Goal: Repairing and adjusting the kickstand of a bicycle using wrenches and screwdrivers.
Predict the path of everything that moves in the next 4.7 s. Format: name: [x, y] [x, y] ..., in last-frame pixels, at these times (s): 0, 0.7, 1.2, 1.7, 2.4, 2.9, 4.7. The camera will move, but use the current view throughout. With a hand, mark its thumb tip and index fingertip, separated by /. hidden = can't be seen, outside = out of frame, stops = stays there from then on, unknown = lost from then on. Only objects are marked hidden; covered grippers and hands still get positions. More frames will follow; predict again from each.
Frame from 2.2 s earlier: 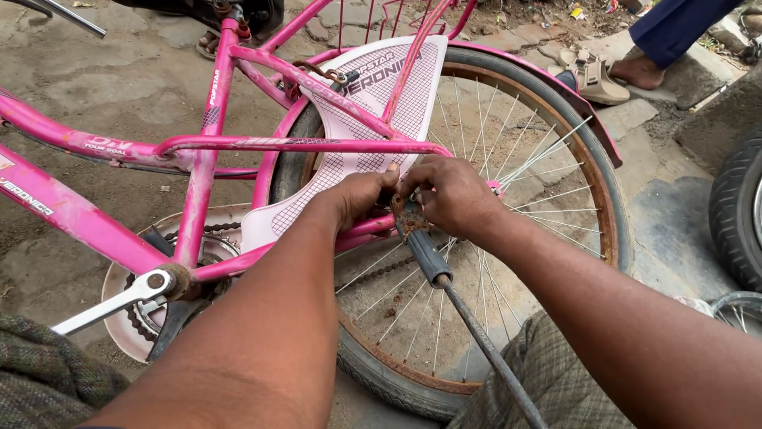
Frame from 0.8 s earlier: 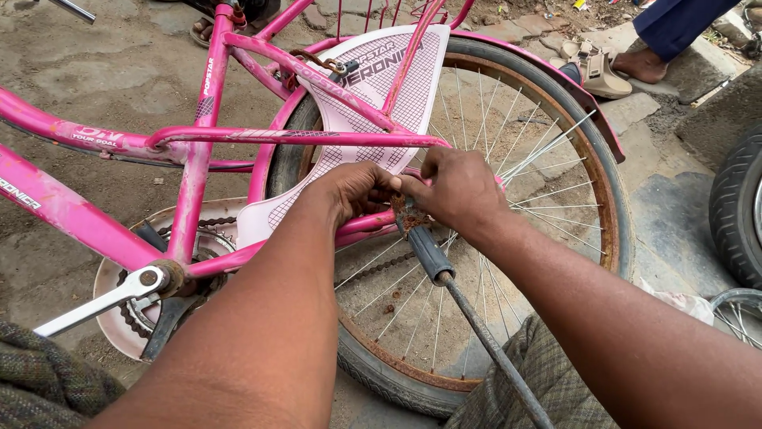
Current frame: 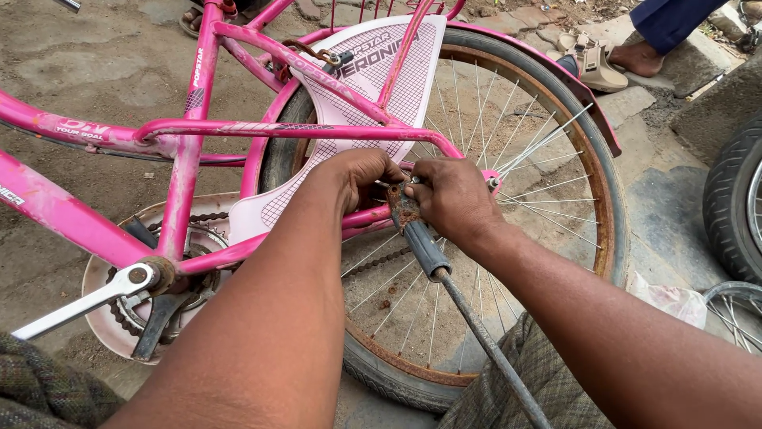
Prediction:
rusty grey kickstand: [444, 278] [446, 282] [447, 279] [443, 278] [478, 350] stops
clear plastic bag with pink print: [669, 303] [669, 303] [669, 303] [669, 303] [669, 303] [669, 303] outside
silver hex bolt: [413, 180] [415, 181] [417, 179] [418, 177] [429, 146] [494, 199] [450, 252]
left hand: [402, 181]/[407, 177] [403, 180]/[405, 179] [376, 160]/[381, 161] [418, 197]/[413, 179] [448, 158]/[440, 159] [515, 210]/[499, 216] [460, 261]/[460, 270]
right hand: [405, 191]/[414, 187] [409, 190]/[417, 184] [410, 182]/[415, 177] [501, 215]/[498, 215] outside outside outside

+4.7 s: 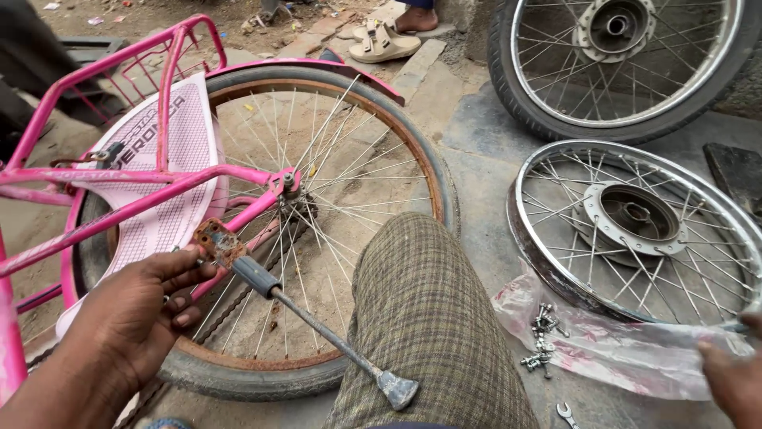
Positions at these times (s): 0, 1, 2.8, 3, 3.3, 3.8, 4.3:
clear plastic bag with pink print: [619, 349] [555, 250] hidden [722, 384] [606, 368] [554, 378] hidden
silver hex bolt: [177, 251] [190, 265] [160, 273] [175, 274] [199, 294] [220, 256] [241, 260]
bunch of small bolts and washers: [543, 337] [532, 325] [545, 349] [545, 349] [545, 349] hidden hidden
left hand: [190, 253]/[204, 259] [199, 262]/[215, 265] [171, 275]/[179, 281] [188, 278]/[189, 284] [198, 297]/[203, 288] [217, 266]/[216, 265] [239, 236]/[256, 227]
right hand: [666, 330]/[694, 299] [599, 206]/[602, 210] unknown

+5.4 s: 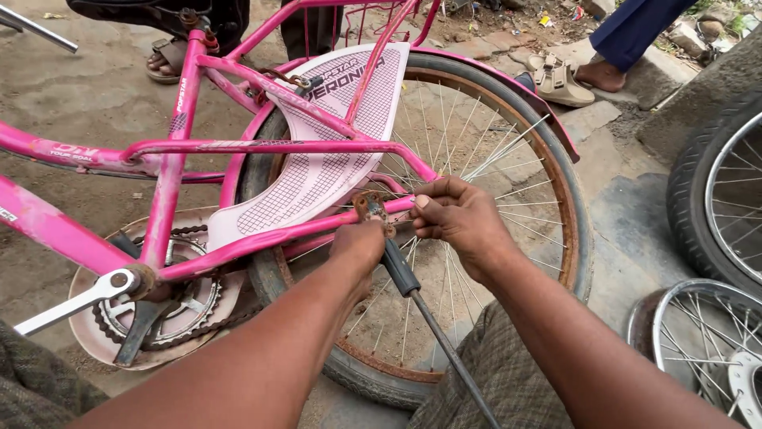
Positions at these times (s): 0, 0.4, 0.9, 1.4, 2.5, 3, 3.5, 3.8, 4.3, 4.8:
rusty grey kickstand: [417, 298] [418, 277] [414, 287] [415, 286] [423, 294] [426, 294] stops
silver hex bolt: [407, 197] [379, 196] hidden hidden hidden hidden hidden hidden hidden hidden
left hand: [382, 226]/[378, 239] [377, 215]/[376, 235] [370, 212]/[346, 219] [333, 196]/[342, 174] [363, 202]/[367, 192] [361, 207]/[372, 197] [366, 210]/[370, 199] [364, 212]/[370, 200] [356, 213]/[370, 202] [363, 205]/[365, 198]
right hand: [418, 200]/[418, 196] [388, 189]/[384, 188] [374, 199]/[385, 192] [372, 197]/[381, 199] [373, 200]/[375, 200] [374, 201]/[378, 202] [374, 201]/[374, 199] [373, 201]/[374, 198] [375, 204]/[373, 201] [376, 204]/[370, 205]

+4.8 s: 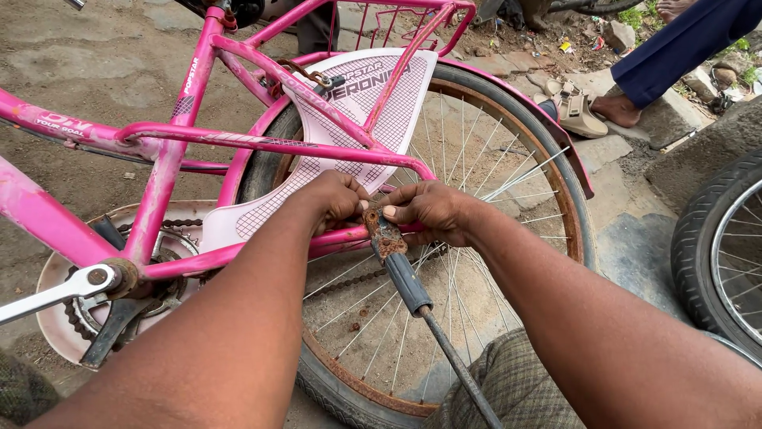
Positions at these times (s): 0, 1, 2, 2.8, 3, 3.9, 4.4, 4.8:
rusty grey kickstand: [427, 315] [429, 313] [431, 310] [434, 310] [433, 313] [436, 329] [443, 291] [414, 297]
left hand: [368, 210]/[371, 204] [367, 218]/[377, 212] [368, 214]/[387, 208] [383, 175]/[386, 202] [381, 173]/[385, 202] [386, 195]/[388, 210] [393, 215]/[394, 212] [385, 209]/[389, 205]
right hand: [385, 212]/[377, 212] [388, 211]/[384, 207] [396, 213]/[403, 205] [381, 205]/[404, 200] [374, 201]/[406, 221] [399, 235]/[422, 245] [416, 258]/[412, 259] [405, 230]/[410, 241]

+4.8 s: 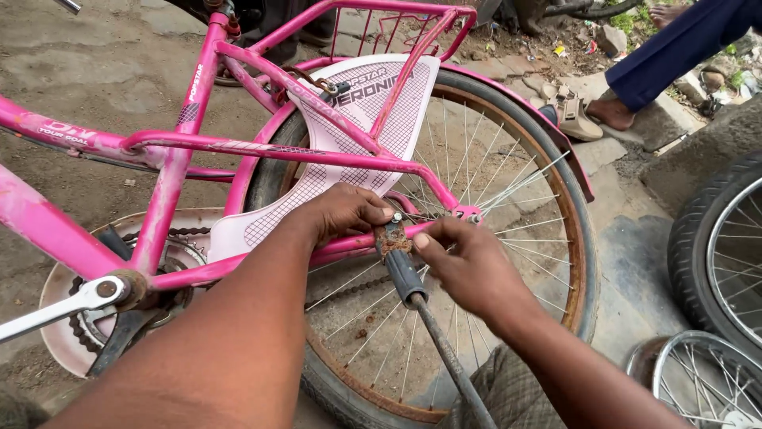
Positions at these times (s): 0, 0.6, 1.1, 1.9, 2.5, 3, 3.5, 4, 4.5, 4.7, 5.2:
rusty grey kickstand: [420, 304] [427, 303] [429, 306] [431, 302] [432, 303] [434, 302] stops
silver hex bolt: [396, 217] hidden hidden hidden hidden [384, 206] [389, 206] [391, 207] hidden hidden hidden
left hand: [389, 217]/[393, 213] [381, 186]/[389, 204] [390, 186]/[383, 217] [382, 182]/[385, 215] [382, 185]/[388, 215] [383, 187]/[388, 213] [388, 191]/[395, 210] stops
right hand: [412, 238]/[417, 248] [390, 217]/[407, 228] [390, 218]/[406, 229] [390, 221]/[407, 212] [388, 216]/[410, 224] [389, 211]/[413, 221] [386, 213]/[409, 215] [391, 209]/[409, 212] [387, 215]/[413, 219] [387, 206]/[411, 221] [390, 210]/[416, 219]

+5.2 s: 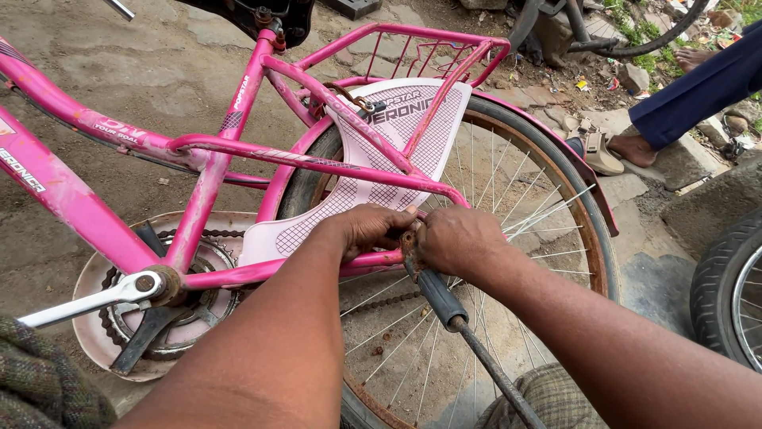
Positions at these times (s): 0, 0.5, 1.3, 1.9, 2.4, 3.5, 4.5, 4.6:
rusty grey kickstand: [461, 325] [461, 323] [459, 332] [441, 327] [481, 359] stops
left hand: [417, 208]/[420, 231] [413, 201]/[418, 232] [415, 225]/[419, 234] [407, 235]/[398, 231] [389, 241]/[372, 230] [386, 260]/[371, 256] [385, 265]/[365, 261] [385, 265]/[365, 261]
right hand: [418, 228]/[441, 239] [415, 226]/[441, 244] [417, 237]/[435, 236] outside outside outside outside outside

